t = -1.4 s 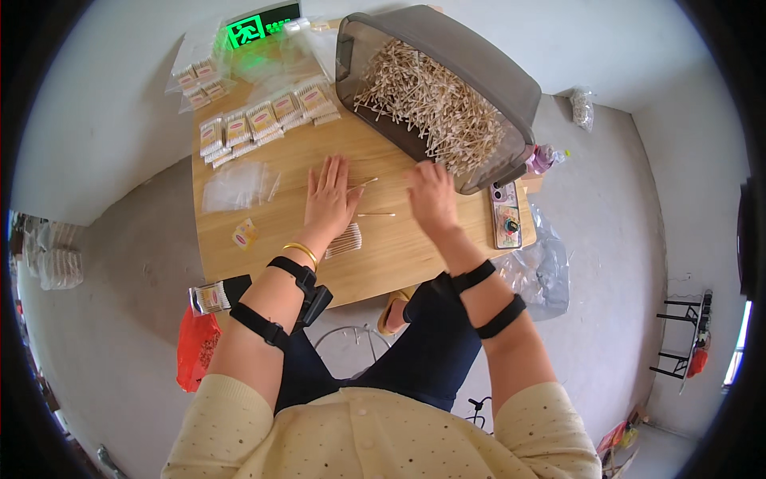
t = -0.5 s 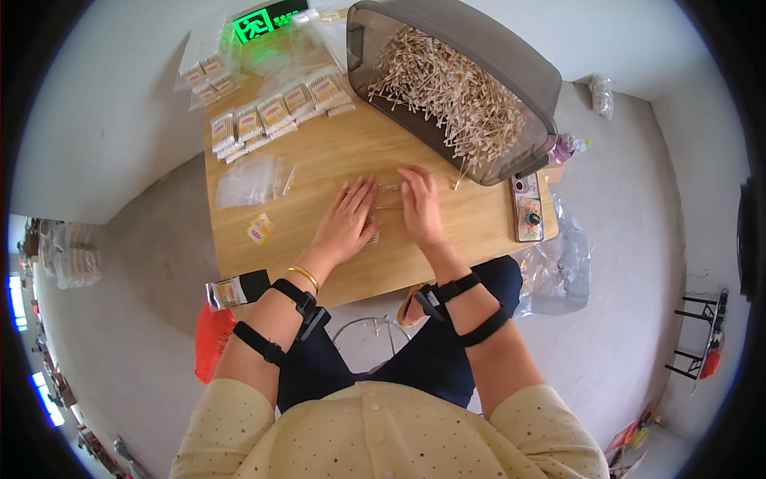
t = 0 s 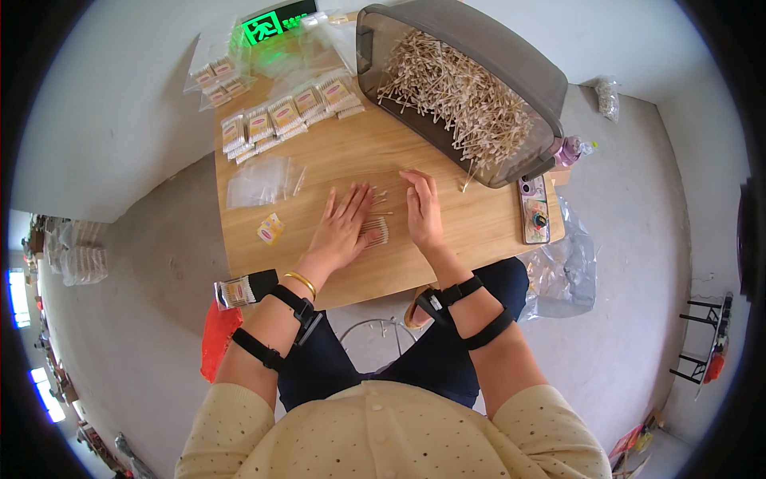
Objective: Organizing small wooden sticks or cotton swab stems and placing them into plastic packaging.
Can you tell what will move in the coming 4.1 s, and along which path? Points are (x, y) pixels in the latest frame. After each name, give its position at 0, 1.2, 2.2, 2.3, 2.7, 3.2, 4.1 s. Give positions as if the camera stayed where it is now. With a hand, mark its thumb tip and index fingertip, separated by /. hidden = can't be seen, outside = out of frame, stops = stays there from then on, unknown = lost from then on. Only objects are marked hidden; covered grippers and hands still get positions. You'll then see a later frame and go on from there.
left hand: (378, 232)/(369, 190) (359, 214)/(342, 182) (343, 229)/(339, 209) stops
right hand: (412, 189)/(403, 173) (375, 185)/(366, 176) (385, 263)/(374, 246) (386, 262)/(375, 246) (381, 256)/(371, 241) (379, 250)/(369, 233) (377, 236)/(370, 223)

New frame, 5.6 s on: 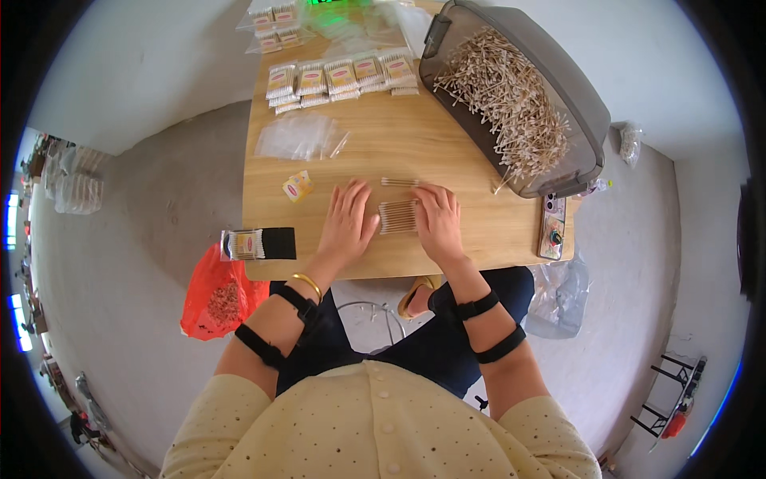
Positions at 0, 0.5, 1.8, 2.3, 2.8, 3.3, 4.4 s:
row of cotton swabs: (397, 217) (391, 219) (384, 220) (389, 216) (339, 227) (292, 238) (279, 237)
clear labeled cotton swab bag: (243, 245) (243, 245) (243, 245) (243, 245) (246, 244) (259, 239) (261, 238)
right hand: (416, 211)/(415, 191) (384, 238)/(402, 196) unknown

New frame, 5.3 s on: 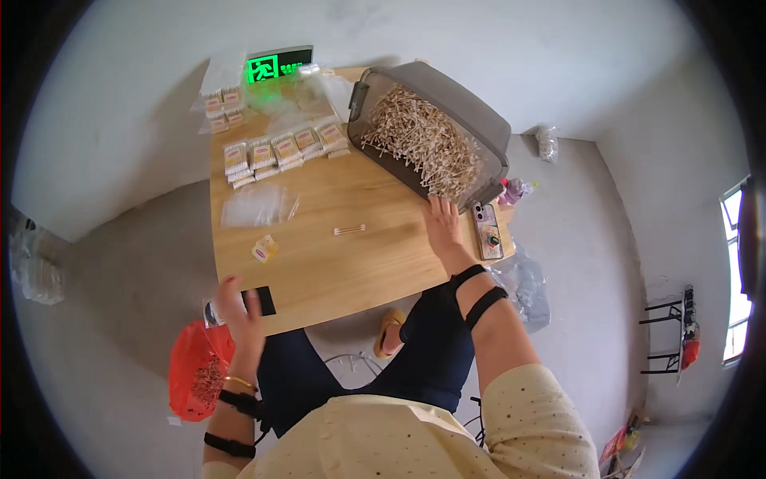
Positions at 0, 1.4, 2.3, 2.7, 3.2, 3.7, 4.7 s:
small bunch of cotton swabs: (349, 229) (372, 231) hidden hidden hidden hidden hidden
left hand: (250, 292)/(237, 279) (372, 258)/(367, 226) (374, 240)/(365, 207) (367, 269)/(358, 235) (372, 253)/(359, 220) (363, 263)/(359, 230) (368, 256)/(356, 218)
right hand: (428, 217)/(426, 205) (398, 202)/(399, 201) (388, 220)/(381, 202) (370, 237)/(355, 227) (387, 218)/(375, 208) (393, 223)/(383, 216) (391, 223)/(386, 215)

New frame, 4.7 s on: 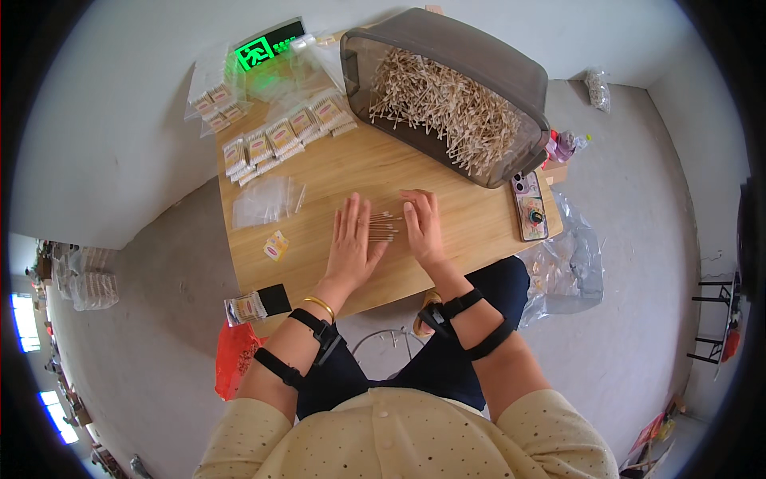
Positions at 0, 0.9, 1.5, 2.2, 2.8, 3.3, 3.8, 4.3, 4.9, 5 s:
left hand: (387, 242)/(368, 201) (386, 249)/(373, 214) (376, 257)/(362, 222) (389, 261)/(378, 226) (397, 237)/(390, 200) (377, 246)/(367, 205) (379, 252)/(364, 212) (380, 248)/(361, 212) (379, 246)/(359, 212) (366, 242)/(345, 210)
right hand: (409, 204)/(403, 194) (470, 173)/(467, 164) (385, 197)/(380, 193) (409, 185)/(405, 183) (461, 169)/(457, 162) (454, 176)/(449, 166) (382, 196)/(377, 196) (380, 213)/(373, 200) (408, 218)/(397, 206) (403, 230)/(393, 218)

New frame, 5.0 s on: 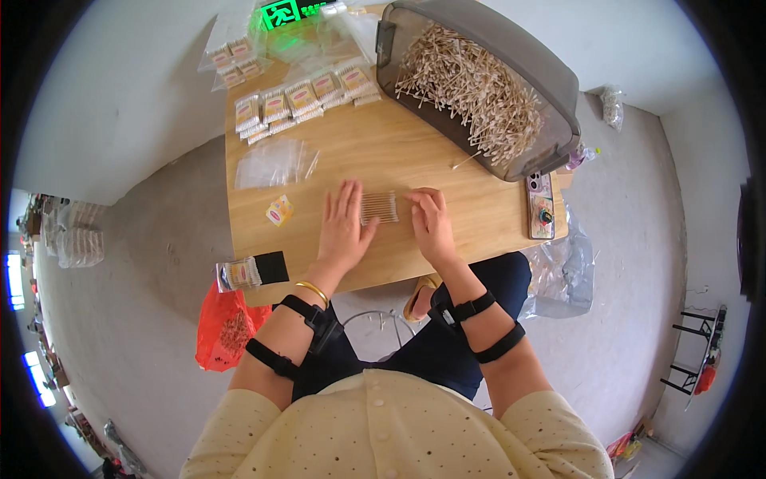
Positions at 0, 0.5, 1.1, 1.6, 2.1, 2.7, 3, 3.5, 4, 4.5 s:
left hand: (374, 218)/(357, 182) (349, 215)/(340, 189) (350, 216)/(340, 189) (350, 216)/(341, 189) (351, 215)/(342, 188) (352, 215)/(342, 189) (352, 216)/(342, 189) (382, 231)/(349, 191) (388, 230)/(370, 191) (269, 299)/(262, 285)
right hand: (415, 210)/(407, 197) (389, 244)/(378, 224) (386, 235)/(379, 217) (385, 228)/(379, 212) (385, 216)/(380, 205) (387, 202)/(381, 196) (389, 199)/(381, 191) (380, 232)/(391, 186) (372, 231)/(384, 188) (378, 226)/(381, 188)

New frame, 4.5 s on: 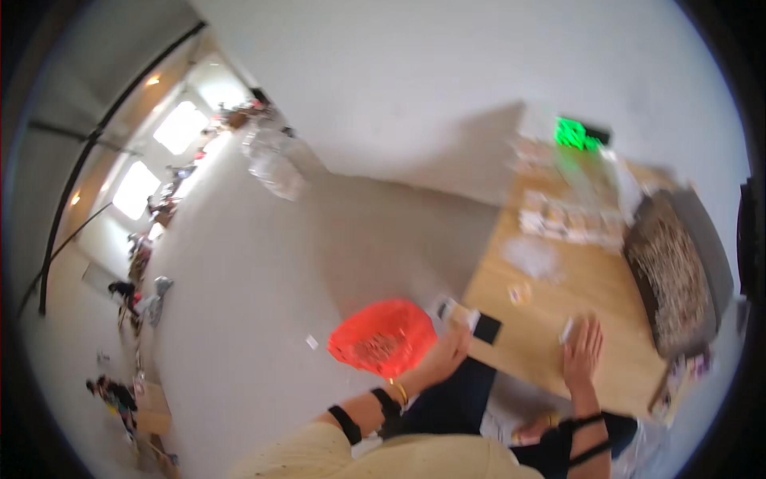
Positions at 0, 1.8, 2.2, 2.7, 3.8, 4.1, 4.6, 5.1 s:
row of cotton swabs: (571, 332) (483, 326) (482, 327) hidden hidden hidden hidden hidden
clear labeled cotton swab bag: (458, 315) (466, 322) (468, 323) (466, 320) (452, 312) (452, 312) (419, 292) (496, 334)
left hand: (467, 349)/(467, 335) (456, 291)/(454, 308) (456, 295)/(447, 310) (453, 294)/(451, 309) (458, 314)/(458, 311) (458, 312)/(458, 311) (420, 292)/(426, 288) (492, 334)/(498, 308)
right hand: (568, 348)/(588, 322) (460, 339)/(488, 310) (468, 345)/(498, 315) (463, 340)/(488, 311) (470, 333)/(466, 323) (468, 330)/(465, 322) (434, 307)/(435, 303) (513, 330)/(518, 325)

